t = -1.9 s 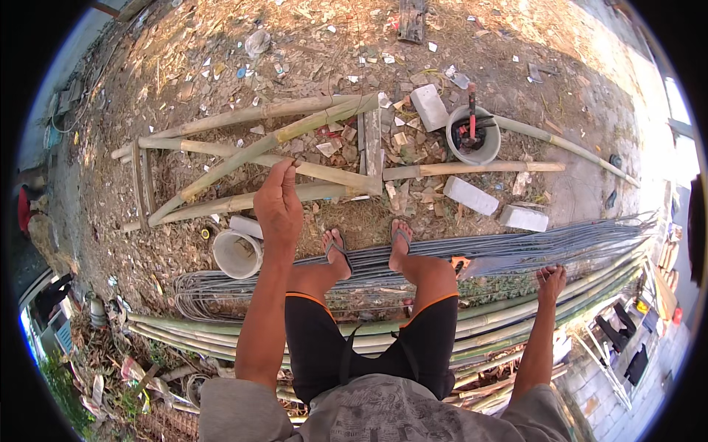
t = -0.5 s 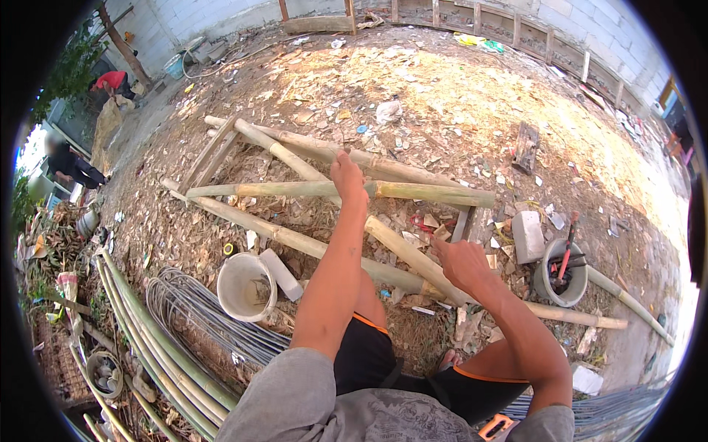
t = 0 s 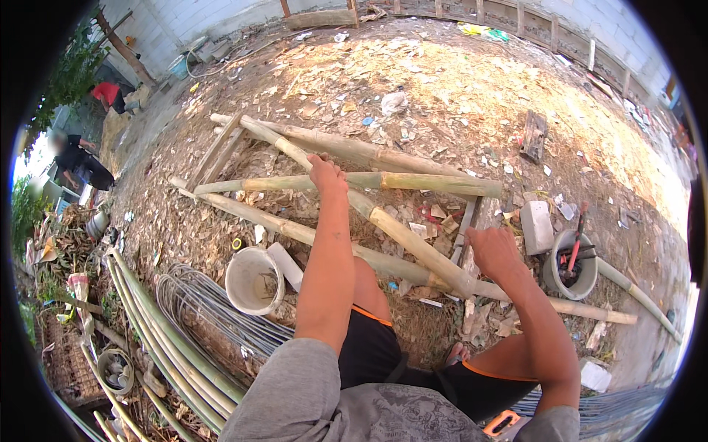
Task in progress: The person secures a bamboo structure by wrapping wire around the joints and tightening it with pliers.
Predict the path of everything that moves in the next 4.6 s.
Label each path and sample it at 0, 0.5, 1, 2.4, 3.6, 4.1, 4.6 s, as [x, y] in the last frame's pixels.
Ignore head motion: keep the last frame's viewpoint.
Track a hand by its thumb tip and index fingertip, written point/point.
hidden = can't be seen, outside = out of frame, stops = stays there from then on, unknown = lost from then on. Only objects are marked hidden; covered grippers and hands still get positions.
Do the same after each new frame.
thin tie wire: [400, 206] [408, 211] [440, 216] [441, 200] [408, 198] [418, 200] [427, 190]
left hand: [307, 153]/[326, 157] [303, 167]/[318, 176] [387, 158]/[402, 174] [362, 156]/[377, 152] [336, 150]/[337, 147] [323, 155]/[327, 149] [320, 145]/[324, 144]
right hand: [479, 245]/[476, 242] [477, 238]/[487, 246] [452, 246]/[462, 246] [481, 230]/[480, 228] [467, 237]/[458, 229] [476, 231]/[471, 228] [490, 216]/[498, 223]

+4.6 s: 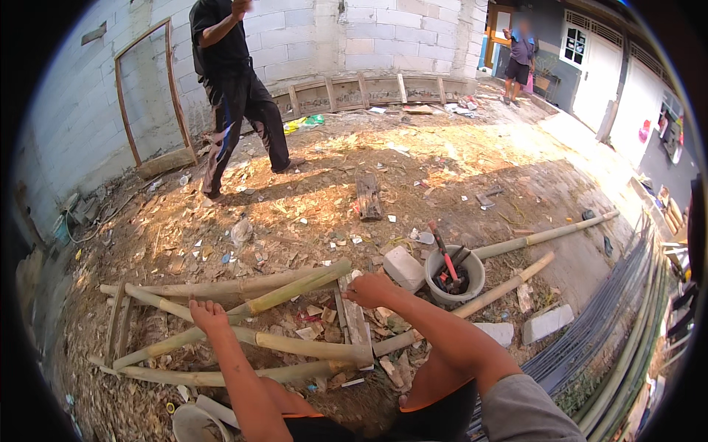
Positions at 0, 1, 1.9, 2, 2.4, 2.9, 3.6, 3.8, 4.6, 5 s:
thin tie wire: [285, 302] [320, 291] [319, 282] [309, 276] [308, 291] [309, 285] [302, 285] [303, 285] [325, 268] [333, 260]
left hand: [193, 299]/[195, 297] [318, 287]/[326, 292] [316, 286]/[323, 287] [310, 277]/[318, 277] [300, 276]/[307, 272] [286, 274]/[291, 268] [265, 273]/[274, 270] [273, 273]/[280, 272] [306, 272]/[311, 269] [307, 269]/[310, 271]
right hand: [344, 295]/[357, 295] [326, 309]/[325, 305] [327, 286]/[325, 276] [322, 293]/[318, 284] [315, 299]/[319, 308] [322, 286]/[325, 294] [324, 280]/[325, 285] [321, 283]/[327, 287] [338, 254]/[339, 259] [363, 226]/[363, 225]

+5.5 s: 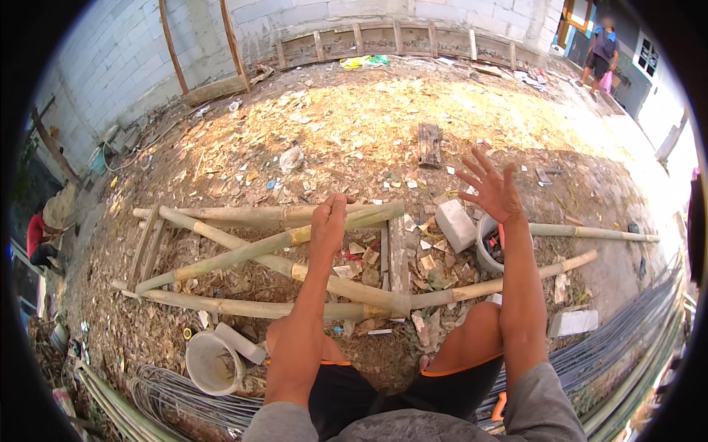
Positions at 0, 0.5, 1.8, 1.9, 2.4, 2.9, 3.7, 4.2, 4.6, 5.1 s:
thin tie wire: [371, 203] [403, 201] [300, 249] [310, 250] [319, 259] [328, 255] [405, 222] [393, 233] [393, 222] [366, 213]
left hand: [337, 193]/[351, 202] [388, 215]/[396, 226] [222, 229]/[225, 239] [226, 236]/[226, 246] [212, 245]/[215, 241] [206, 244]/[210, 236] [406, 274]/[424, 269] [415, 286]/[431, 288] [414, 280]/[428, 277] [313, 203]/[332, 217]
right hand: [481, 167]/[458, 164] [426, 164]/[415, 168] [355, 261]/[359, 253] [369, 251]/[373, 249] [394, 262]/[390, 269] [416, 252]/[424, 255] [407, 219]/[399, 225] [394, 244]/[387, 244] [408, 233]/[397, 240] [407, 236]/[404, 236]

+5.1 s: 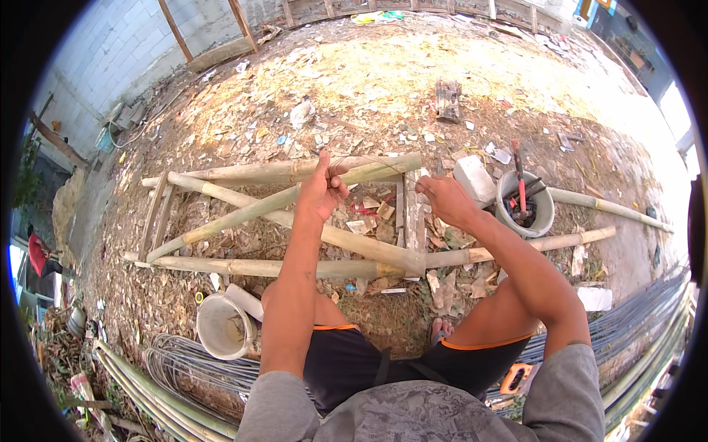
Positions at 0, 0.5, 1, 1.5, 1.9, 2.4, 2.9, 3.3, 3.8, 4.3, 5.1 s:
thin tie wire: [382, 162] [367, 199] [350, 200] [349, 191] [366, 189] [346, 193] [356, 175] [333, 202] [427, 149] [470, 101] [467, 287]
left hand: [324, 152]/[345, 167] [321, 154]/[311, 162] [278, 159]/[287, 166] [268, 157]/[278, 182] [276, 146]/[296, 160] [255, 164]/[268, 174] [294, 160]/[309, 156] [272, 170]/[277, 178] [312, 153]/[325, 152] [362, 223]/[362, 235] [385, 248]/[381, 272]
right hand: [425, 189]/[423, 189] [410, 216]/[413, 234] [389, 212]/[416, 232] [388, 199]/[416, 216] [410, 197]/[402, 199] [399, 219]/[394, 219] [407, 208]/[403, 193] [365, 220]/[364, 226] [445, 165]/[439, 170] [482, 131]/[471, 126] [476, 301]/[473, 294]

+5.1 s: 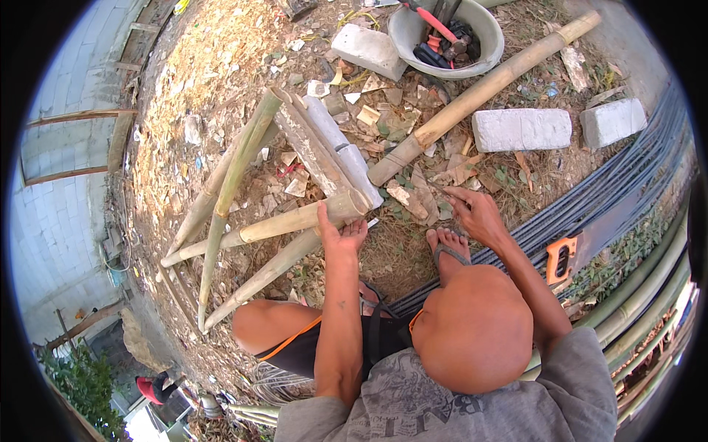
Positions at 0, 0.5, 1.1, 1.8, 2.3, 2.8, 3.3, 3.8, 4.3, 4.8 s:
thin tie wire: [435, 188] [438, 165] [352, 180] [367, 197] [366, 206] [364, 202] [363, 203] stops
left hand: [319, 201]/[344, 216] [311, 209]/[337, 219] [324, 210]/[341, 215] [339, 239]/[347, 230] [350, 247]/[350, 243] [353, 225]/[350, 222] [351, 223]/[347, 219] [349, 222]/[347, 220] [348, 222]/[343, 217] [356, 223]/[351, 214]
right hand: [454, 200]/[448, 190] [467, 163]/[455, 161] [367, 160]/[361, 168] [378, 151]/[373, 159] [372, 167]/[379, 160] [357, 188]/[361, 190] [358, 204]/[365, 194] [356, 215]/[363, 213] [362, 230]/[358, 218] [366, 225]/[360, 219]

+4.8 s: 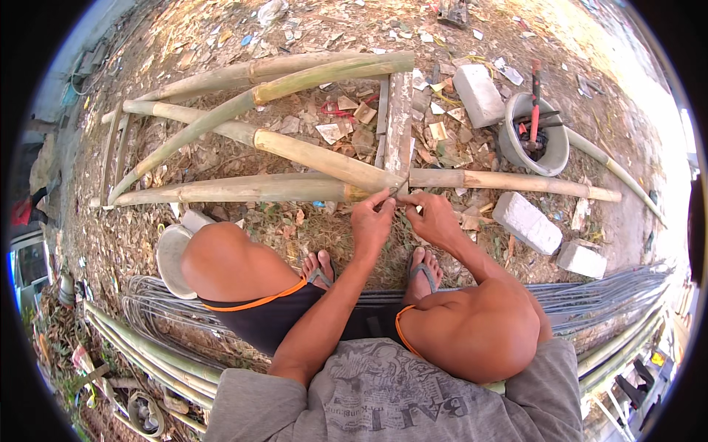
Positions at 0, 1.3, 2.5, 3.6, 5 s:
dark metal pliers: [549, 118] [549, 118] [549, 118] [539, 142] [543, 119]
left hand: [391, 200]/[386, 190] [391, 179]/[402, 172] [165, 180]/[149, 152] [207, 268]/[201, 255] [344, 157]/[349, 161]
right hand: [408, 209]/[401, 200] [396, 196]/[398, 198] [556, 134]/[561, 125] [549, 142]/[549, 141] [549, 139]/[529, 138]

